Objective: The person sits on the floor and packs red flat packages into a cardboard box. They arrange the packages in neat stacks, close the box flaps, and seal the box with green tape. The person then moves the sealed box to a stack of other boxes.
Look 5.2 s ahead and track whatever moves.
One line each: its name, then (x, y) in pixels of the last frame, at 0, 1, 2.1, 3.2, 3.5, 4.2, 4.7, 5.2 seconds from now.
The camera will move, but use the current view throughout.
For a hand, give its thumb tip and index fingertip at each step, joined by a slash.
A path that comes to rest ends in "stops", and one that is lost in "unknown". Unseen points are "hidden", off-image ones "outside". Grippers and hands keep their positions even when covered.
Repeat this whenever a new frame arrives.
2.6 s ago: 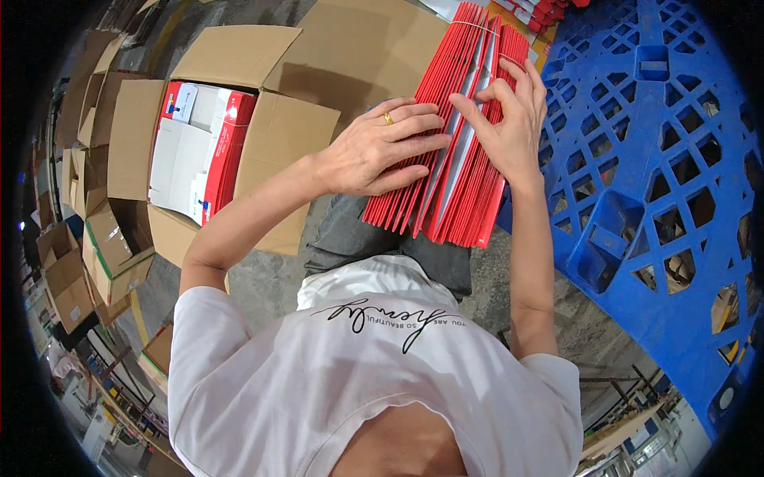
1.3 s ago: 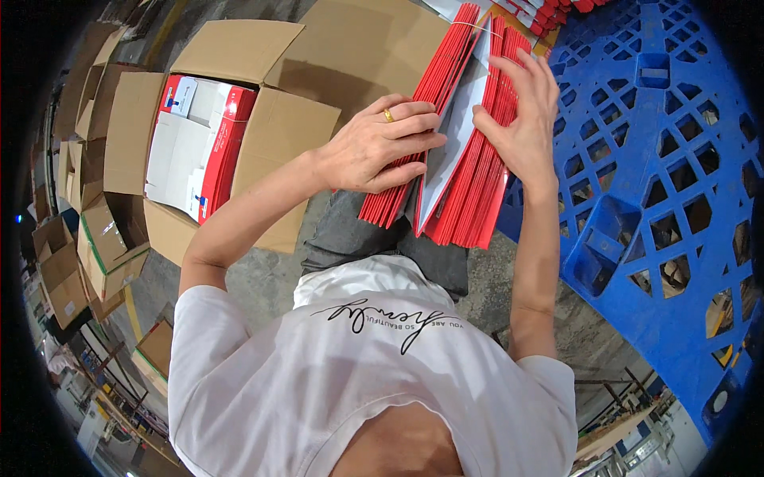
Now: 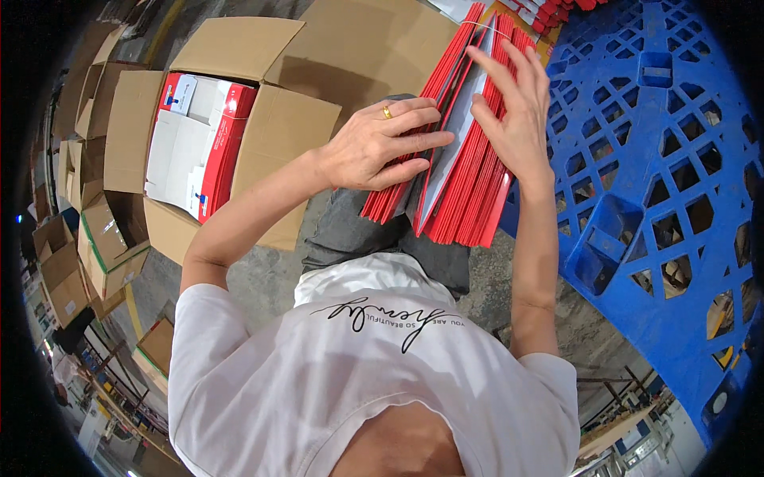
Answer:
bundle of red and white flat packages: (446, 131) (455, 132) (453, 130) (433, 116) (414, 108) (291, 126) (303, 211) (321, 207)
bundle of red and white flat packages: (494, 185) (494, 186) (494, 188) (487, 138) (473, 134) (501, 127) (323, 89) (312, 105)
left hand: (418, 164)/(452, 134) (419, 169)/(447, 134) (419, 169)/(444, 131) (434, 159)/(422, 82) (434, 151)/(402, 66) (302, 134)/(289, 94) (228, 164)/(253, 142) (253, 132)/(259, 126)
right hand: (477, 97)/(475, 65) (464, 92)/(491, 81) (473, 95)/(478, 64) (491, 95)/(492, 61) (491, 120)/(448, 92) (581, 107)/(558, 59) (379, 89)/(383, 71) (365, 97)/(379, 79)

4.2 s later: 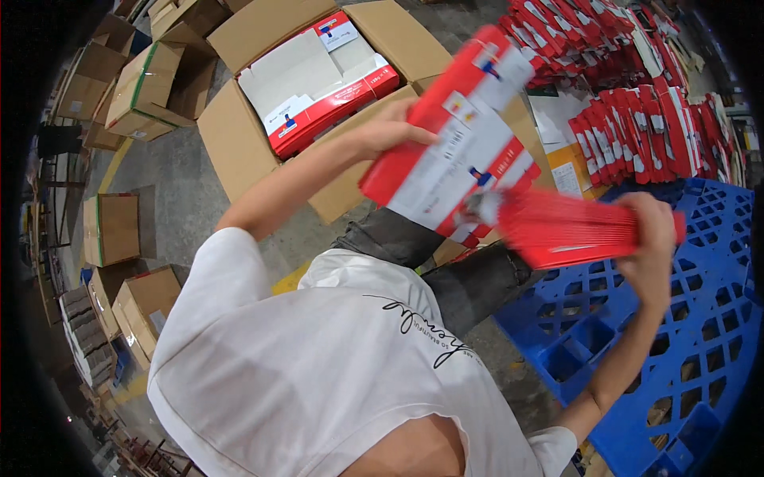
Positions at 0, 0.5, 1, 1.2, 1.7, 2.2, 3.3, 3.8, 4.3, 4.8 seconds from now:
bundle of red and white flat packages: (448, 134) (387, 192) (393, 201) (392, 198) (398, 204) (353, 149) (326, 119) (315, 110) (319, 115) (311, 108)
bundle of red and white flat packages: (579, 229) (468, 129) (456, 134) (454, 134) (456, 143) (397, 71) (327, 75) (324, 68) stops
left hand: (450, 144)/(454, 112) (368, 113)/(390, 117) (407, 111)/(398, 111) (411, 105)/(404, 116) (406, 118)/(403, 112) (335, 64)/(336, 72) (283, 87)/(279, 95) (282, 57)/(268, 56) (282, 58)/(268, 54) (275, 54)/(257, 44)
right hand: (624, 242)/(631, 209) (508, 160)/(511, 150) (492, 157)/(503, 153) (504, 166)/(525, 159) (504, 177)/(501, 177) (467, 69)/(462, 78) (366, 57)/(383, 53) (371, 52)/(385, 33) (378, 82)/(392, 56) (385, 65)/(405, 42)

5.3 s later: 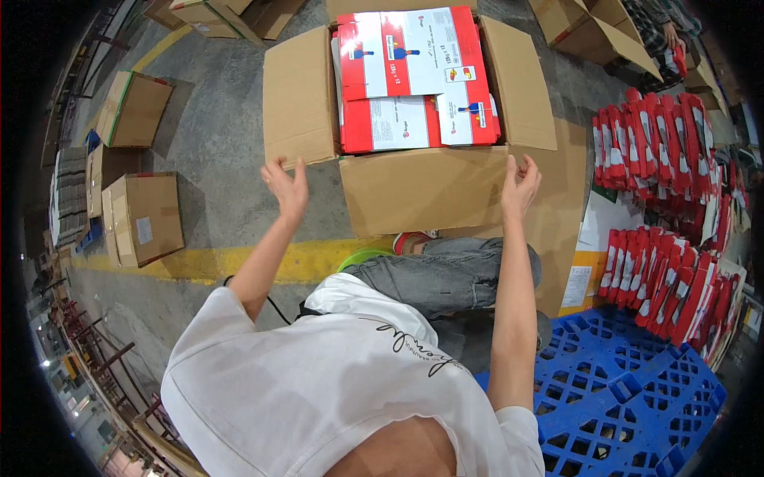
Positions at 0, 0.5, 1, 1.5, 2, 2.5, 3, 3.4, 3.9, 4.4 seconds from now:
bundle of red and white flat packages: (414, 60) (414, 60) (414, 60) (408, 59) (406, 43) (405, 37) (415, 36) (415, 36) hidden hidden
cardboard box with green tape, filled with packages: (415, 101) (409, 101) (404, 101) (407, 95) (412, 95) (410, 88) stops
left hand: (301, 158)/(279, 154) (313, 160)/(339, 170) (309, 140)/(324, 143) (441, 67)/(456, 35) (442, 83)/(468, 57) (432, 71)/(466, 58) outside (394, 51)/(403, 22) (415, 98)/(407, 51) unknown
right hand: (508, 158)/(527, 155) (503, 158)/(503, 166) (551, 142)/(539, 125) (525, 129)/(526, 131) (496, 77)/(515, 81) (431, 86)/(439, 63) (427, 88)/(432, 73) (429, 86)/(436, 70) (432, 86)/(442, 56) (422, 81)/(424, 55)

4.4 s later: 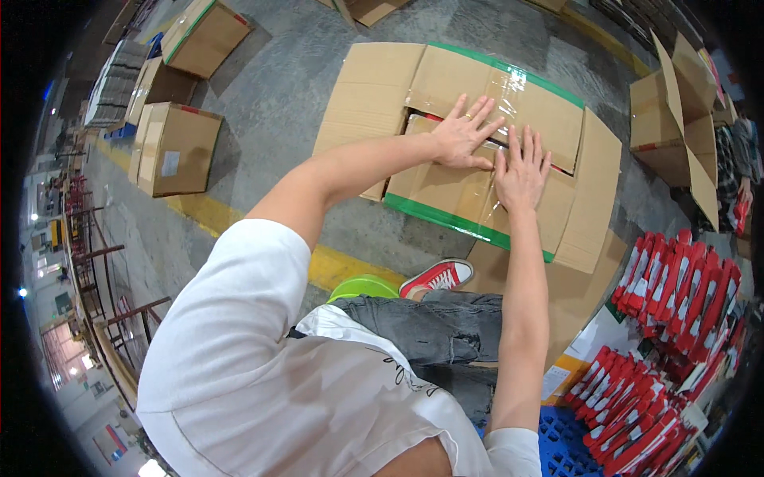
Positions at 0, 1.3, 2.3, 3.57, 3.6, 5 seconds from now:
right hand: (499, 151)/(512, 125) (616, 241)/(609, 225) (517, 186)/(521, 160) (512, 178)/(515, 152) (514, 178)/(517, 153) (589, 189)/(597, 179)

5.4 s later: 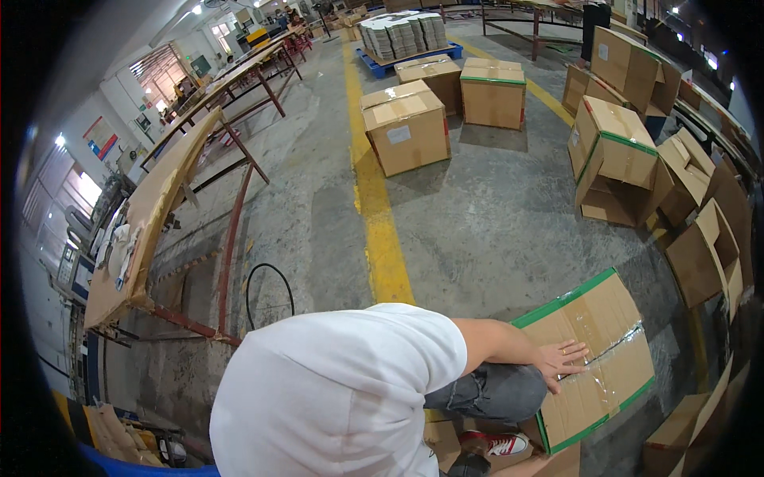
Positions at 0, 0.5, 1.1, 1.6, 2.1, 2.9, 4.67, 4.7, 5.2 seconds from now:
cardboard box with green tape, filled with packages: (583, 358) (582, 338) (573, 278) (574, 292) (569, 284) (542, 233) (535, 137) stops
empty cardboard box with green tape: (615, 159) (615, 159) (615, 159) (615, 159) (615, 159) (615, 159) (615, 159) (615, 159) (614, 175)
left hand: (553, 396)/(584, 370) (546, 383)/(574, 373) (545, 294)/(570, 282) (553, 291)/(571, 282) (554, 286)/(572, 280) (533, 228)/(543, 216) (532, 160)/(536, 130) stops
right hand: (555, 381)/(553, 376) (537, 364)/(524, 357) (511, 351)/(502, 333) (598, 396)/(595, 385) (589, 382)/(587, 370) (529, 332)/(539, 336) (594, 174)/(617, 178) (595, 170)/(615, 174) (660, 214)/(663, 217)

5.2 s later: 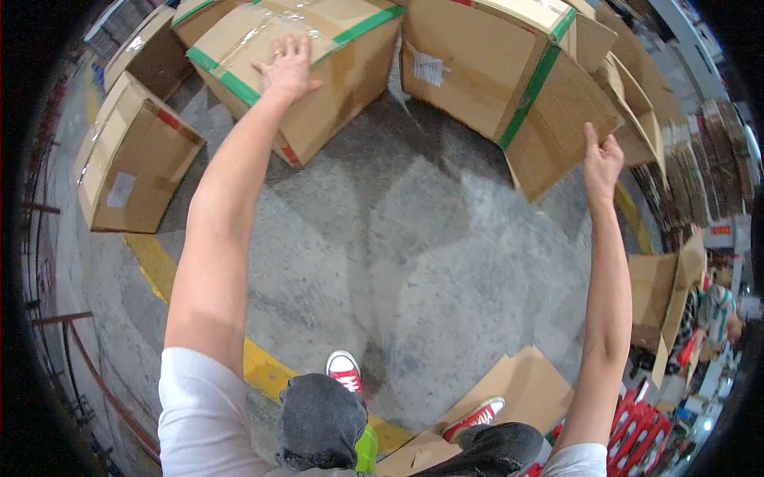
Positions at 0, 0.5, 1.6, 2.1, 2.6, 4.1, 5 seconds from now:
empty cardboard box with green tape: (501, 72) (577, 361) (447, 332) (463, 296) (573, 383) (564, 429) (592, 393)
left hand: (318, 84)/(307, 31) (350, 177)/(350, 161) (336, 377)/(304, 317) (356, 359)/(363, 325) (523, 311)/(549, 305) (482, 421)/(527, 427) (460, 434)/(482, 431)
right hand: (594, 122)/(593, 120) (578, 419)/(587, 417) (527, 335)/(580, 312) (520, 340)/(522, 328) (536, 434)/(538, 428) (404, 444)/(420, 441) (338, 465)/(341, 462)

